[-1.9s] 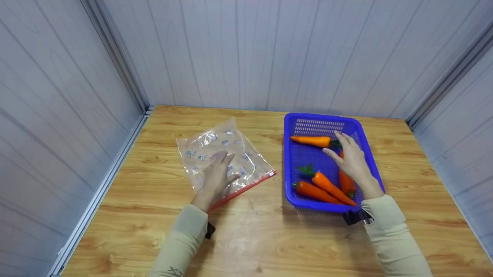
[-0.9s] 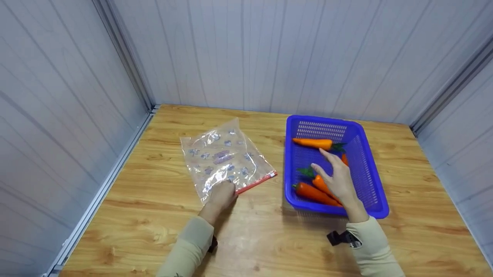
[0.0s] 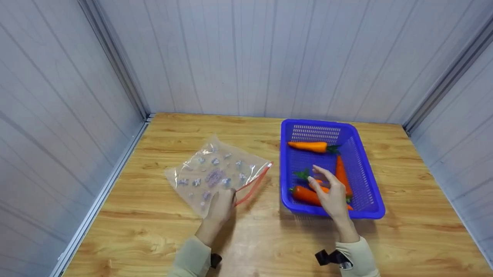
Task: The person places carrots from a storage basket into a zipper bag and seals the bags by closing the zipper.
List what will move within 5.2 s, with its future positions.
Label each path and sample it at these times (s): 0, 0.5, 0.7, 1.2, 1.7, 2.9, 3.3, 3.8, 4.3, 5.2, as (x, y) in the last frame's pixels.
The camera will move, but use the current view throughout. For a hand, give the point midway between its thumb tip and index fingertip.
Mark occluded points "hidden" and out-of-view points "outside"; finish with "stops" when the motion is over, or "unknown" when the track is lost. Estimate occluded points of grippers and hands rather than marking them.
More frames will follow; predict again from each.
clear zipper bag with red seal: (217, 178) (230, 177) (236, 175) (246, 173) stops
dark orange carrot with short stem: (343, 176) (343, 176) (343, 176) (343, 176) (343, 176) (343, 176) (343, 176) (343, 176) (336, 170) (330, 174)
left hand: (230, 198) (247, 189) (253, 189) (260, 185) (245, 170) (249, 162) (251, 164) stops
right hand: (309, 171) (287, 175) (277, 176) (277, 175) (285, 179) (297, 170) (320, 167) (337, 170) (339, 173) (333, 183)

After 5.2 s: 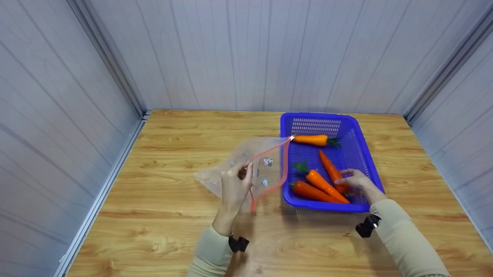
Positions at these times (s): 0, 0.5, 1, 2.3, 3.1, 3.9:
dark orange carrot with short stem: (333, 171) (332, 171) (333, 166) (288, 176) (231, 169) (231, 169)
right hand: (335, 176) (335, 172) (336, 166) (297, 175) (280, 162) (302, 161)

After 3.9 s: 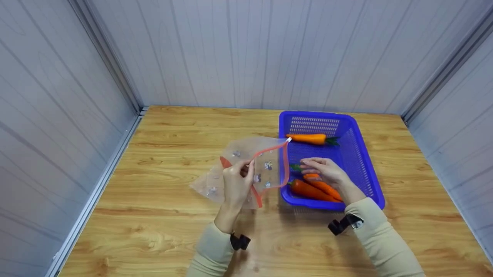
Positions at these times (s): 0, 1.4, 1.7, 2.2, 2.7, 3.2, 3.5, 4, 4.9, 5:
dark orange carrot with short stem: (312, 192) (315, 197) (316, 197) (315, 195) (317, 187) (306, 182) (295, 177) (281, 171) (237, 160) (237, 160)
right hand: (300, 160) (301, 188) (301, 192) (300, 191) (303, 178) (290, 171) (281, 166) (269, 162) (262, 165) (264, 166)

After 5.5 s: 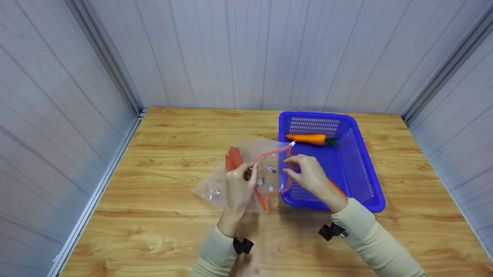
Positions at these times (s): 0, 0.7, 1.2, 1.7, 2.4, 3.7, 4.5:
orange carrot with green leaves: (334, 187) (334, 187) (334, 187) (328, 182) (326, 182) (325, 179) (303, 185)
right hand: (281, 165) (299, 166) (309, 169) (312, 174) (315, 175) (316, 173) (294, 179)

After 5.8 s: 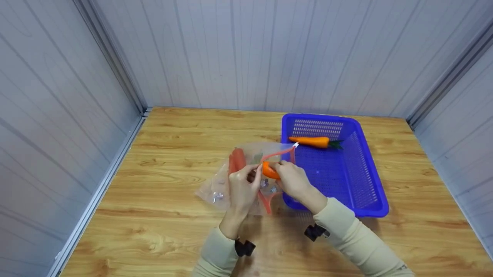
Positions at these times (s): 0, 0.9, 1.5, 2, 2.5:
orange carrot with green leaves: (277, 174) (264, 183) stops
right hand: (270, 172) (262, 171) (269, 170) (289, 142) (306, 115)

